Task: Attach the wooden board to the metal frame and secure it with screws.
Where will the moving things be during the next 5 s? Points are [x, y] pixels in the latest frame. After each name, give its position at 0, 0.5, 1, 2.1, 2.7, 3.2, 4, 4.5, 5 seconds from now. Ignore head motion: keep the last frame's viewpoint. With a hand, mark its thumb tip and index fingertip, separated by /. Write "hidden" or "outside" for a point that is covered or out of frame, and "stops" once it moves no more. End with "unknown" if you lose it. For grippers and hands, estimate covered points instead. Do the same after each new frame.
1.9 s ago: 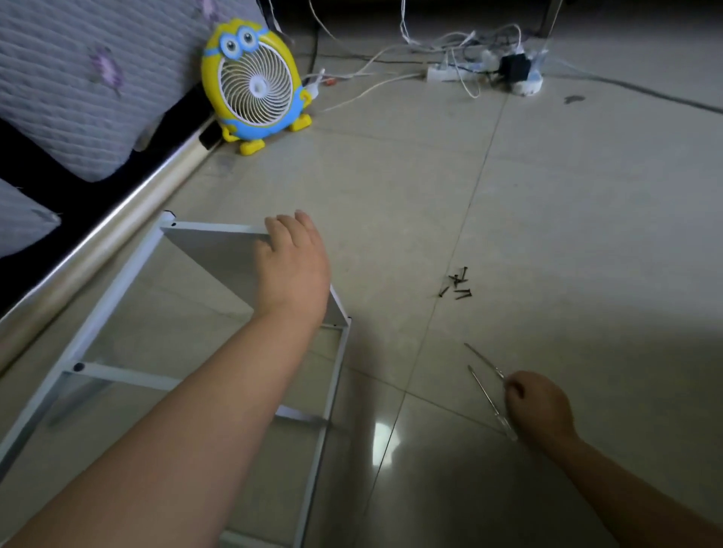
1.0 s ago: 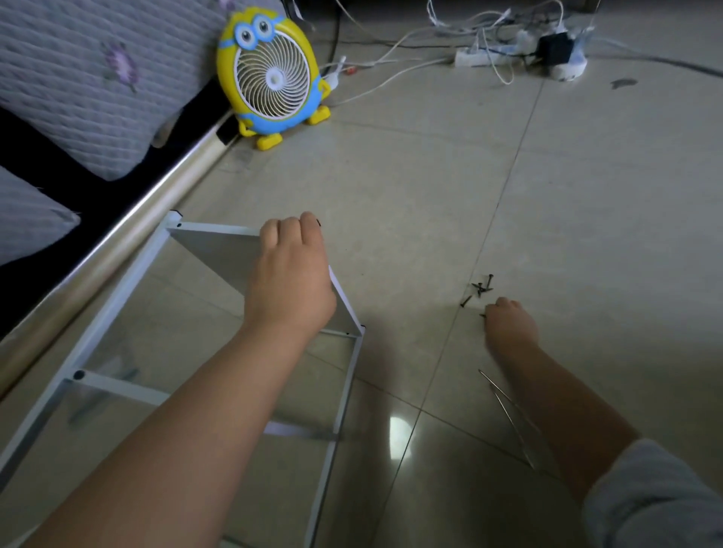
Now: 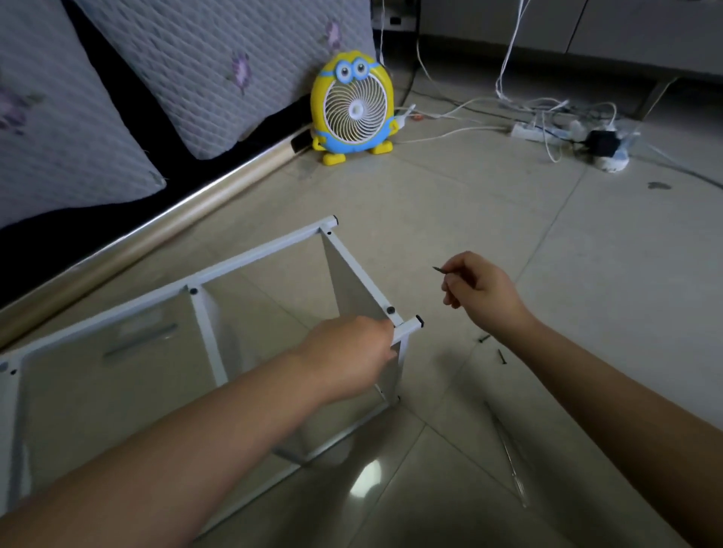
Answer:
white metal shelf frame: [215, 362] [251, 355] [237, 386] [277, 385] [273, 389] [273, 361] [283, 365] stops
white wooden board: [355, 301] [391, 323] [380, 341] [394, 335] [388, 333] [387, 333] [383, 334] stops
black screw: [439, 270] [418, 243] [389, 266] [384, 245] [377, 247] [378, 246] [379, 243] [378, 239] [377, 246]
left hand: [392, 341]/[374, 335] [435, 376]/[415, 369] [307, 260]/[298, 253] [323, 243]/[310, 244] [319, 243]/[305, 245] [276, 245]/[276, 249] [263, 252]/[264, 256] [264, 250]/[263, 258] [264, 249]/[262, 263]
right hand: [451, 273]/[441, 273] [432, 242]/[418, 242] [404, 257]/[391, 260] [387, 227]/[379, 232] [364, 237]/[387, 233] [359, 221]/[388, 243] [383, 232]/[383, 242] [378, 227]/[375, 237] [377, 240]/[387, 241]

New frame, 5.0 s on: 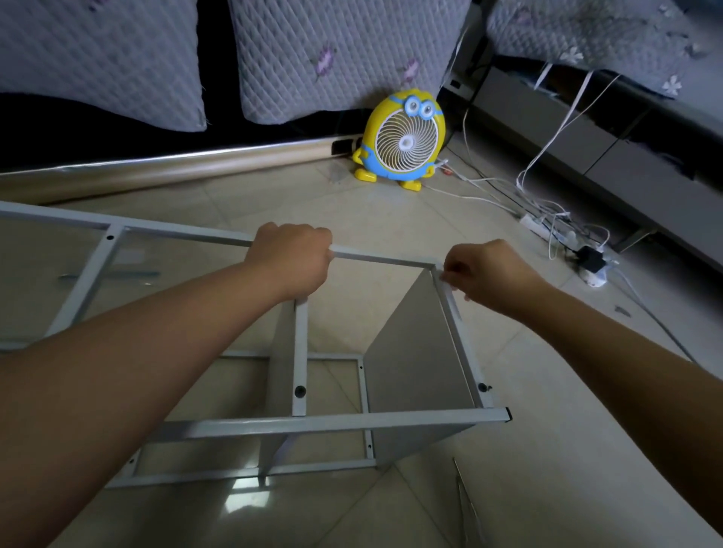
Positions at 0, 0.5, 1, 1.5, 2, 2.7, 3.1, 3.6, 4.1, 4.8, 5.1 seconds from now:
white metal shelf frame: [300, 357] [303, 357] [307, 356] [292, 378] [298, 395] [291, 371] [286, 371] [287, 373] [297, 355] stops
white wooden board: [416, 362] [418, 366] [415, 365] [417, 363] [425, 364] [430, 358] [433, 356] [431, 361] [428, 364] stops
black screw: [443, 277] [445, 275] [443, 272] [437, 267] [446, 269] [473, 293] [468, 289] [447, 303] [444, 309] [438, 314] [442, 317]
left hand: [332, 236]/[320, 249] [329, 238]/[320, 248] [322, 241]/[317, 244] [400, 252]/[394, 247] [419, 262]/[435, 266] [438, 258]/[447, 267] [432, 262]/[431, 274] [434, 264]/[437, 271] [394, 239]/[387, 226] [311, 264]/[319, 238] [318, 263]/[315, 242]
right hand: [443, 271]/[450, 276] [457, 266]/[450, 272] [450, 254]/[441, 262] [450, 251]/[438, 259] [455, 253]/[443, 260] [474, 289]/[468, 300] [472, 282]/[471, 296] [457, 288]/[454, 307] [454, 304]/[462, 314] [455, 310]/[445, 308] [448, 307]/[455, 324]

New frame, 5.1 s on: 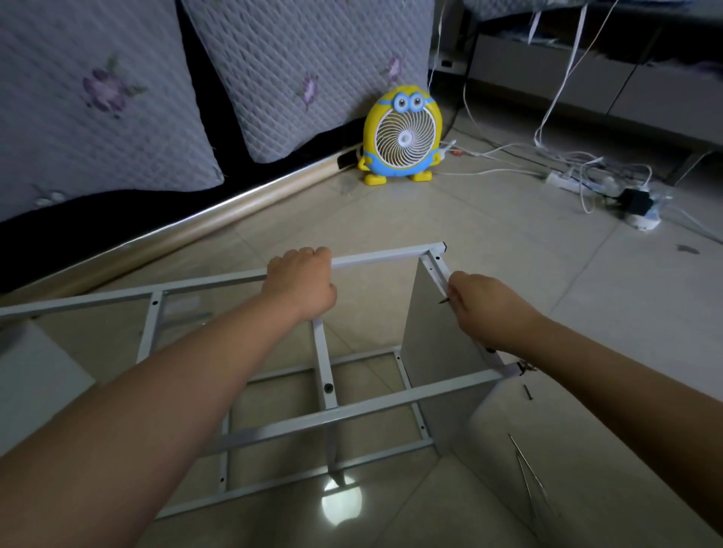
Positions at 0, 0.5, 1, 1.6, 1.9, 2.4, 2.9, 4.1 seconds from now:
white metal shelf frame: [323, 362] [296, 376] [311, 418] [321, 339] [314, 329] [313, 337] [311, 343] [314, 366]
white wooden board: [441, 350] [433, 359] [443, 367] [455, 374] [454, 377] [456, 387] [453, 392] [466, 398]
black screw: [445, 301] [446, 262] [451, 242] [462, 271] [461, 279] [470, 278] [470, 284] [486, 283]
left hand: [326, 277]/[321, 259] [296, 277]/[301, 271] [382, 302]/[378, 305] [434, 304]/[446, 296] [433, 294]/[451, 293] [430, 317]/[459, 317] [435, 321]/[462, 323] [506, 332]/[495, 314]
right hand: [451, 290]/[458, 305] [449, 276]/[448, 278] [460, 234]/[445, 235] [465, 252]/[463, 268] [467, 265]/[458, 269] [475, 263]/[472, 276] [475, 268]/[474, 279] [494, 272]/[490, 288]

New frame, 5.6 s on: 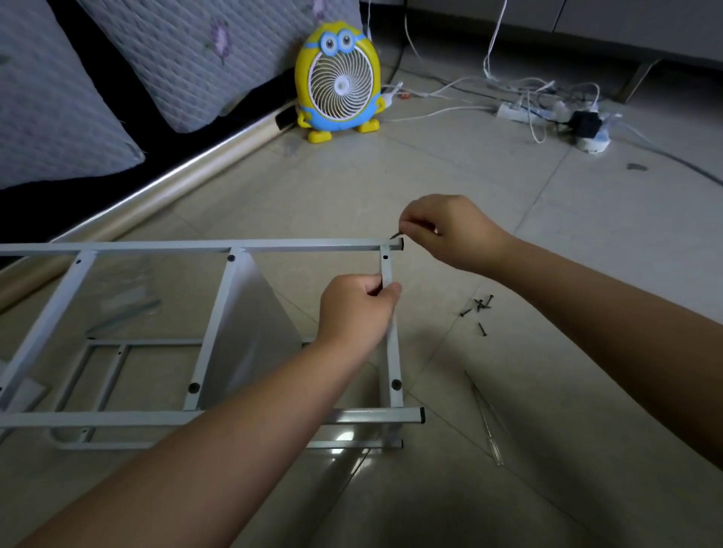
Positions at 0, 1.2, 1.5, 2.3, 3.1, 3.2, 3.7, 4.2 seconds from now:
black screw: [396, 235] [393, 254] stops
left hand: [397, 278]/[409, 293] [396, 276]/[391, 294] [395, 276]/[391, 288] [393, 279]/[390, 274] [393, 281]/[394, 294] [393, 280]/[394, 294] [393, 281]/[396, 285] [395, 282]/[396, 285]
right hand: [400, 221]/[402, 228] [379, 238]/[373, 238] [385, 249]/[388, 243] [394, 245]/[380, 248] [388, 243]/[384, 246] [385, 243]/[383, 246] [407, 255]/[403, 260] [381, 243]/[384, 247]

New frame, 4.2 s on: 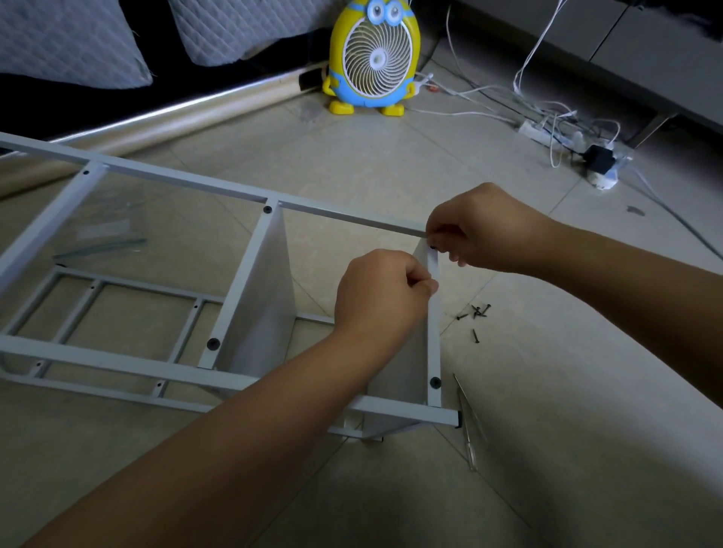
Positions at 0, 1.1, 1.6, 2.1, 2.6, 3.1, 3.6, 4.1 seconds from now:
right hand: [426, 227]/[424, 232] [418, 235]/[452, 244] [440, 237]/[434, 241] [433, 230]/[435, 234] [419, 231]/[445, 236] [425, 234]/[421, 235] [410, 225]/[448, 243] [424, 239]/[439, 235]

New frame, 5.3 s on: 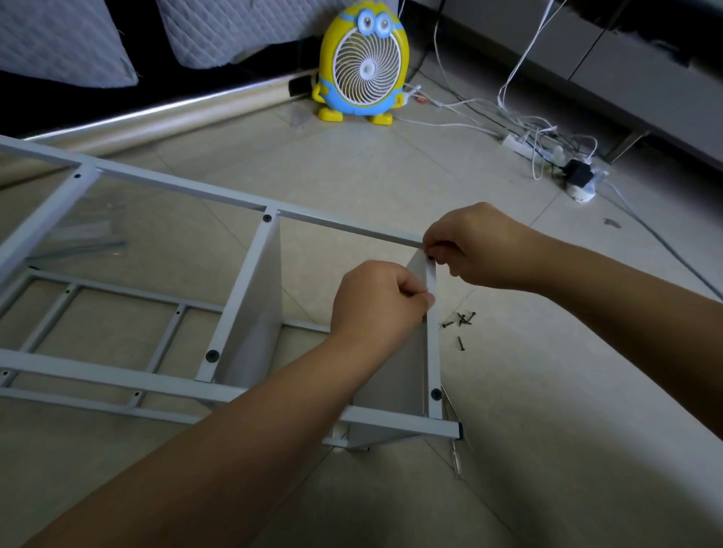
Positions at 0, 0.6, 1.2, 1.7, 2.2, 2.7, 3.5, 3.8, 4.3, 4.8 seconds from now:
white metal shelf frame: [233, 305] [230, 305] [233, 306] [239, 305] [255, 301] [255, 301] [253, 326] [252, 326] [253, 324] [253, 320]
white wooden board: [404, 362] [403, 361] [402, 361] [402, 358] [406, 388] [406, 388] [398, 345] stops
clear-handled screwdriver: [455, 414] [455, 414] [455, 414] [455, 414] [461, 420] [514, 314] [525, 216] [515, 210] [498, 205] [489, 196]
left hand: [428, 286]/[428, 292] [430, 284]/[428, 289] [430, 284]/[429, 287] [426, 284]/[423, 278] [436, 298]/[430, 289] [403, 243]/[399, 234] [382, 223]/[375, 235] [375, 223]/[376, 223] [380, 222]/[379, 220] [378, 218]/[377, 216]
right hand: [429, 238]/[421, 249] [408, 238]/[420, 240] [433, 251]/[430, 245] [476, 247]/[486, 283] [466, 435]/[469, 430] [511, 314]/[509, 313] [553, 184]/[536, 203] [544, 181]/[528, 196] [511, 169]/[494, 184] [460, 177]/[497, 186]

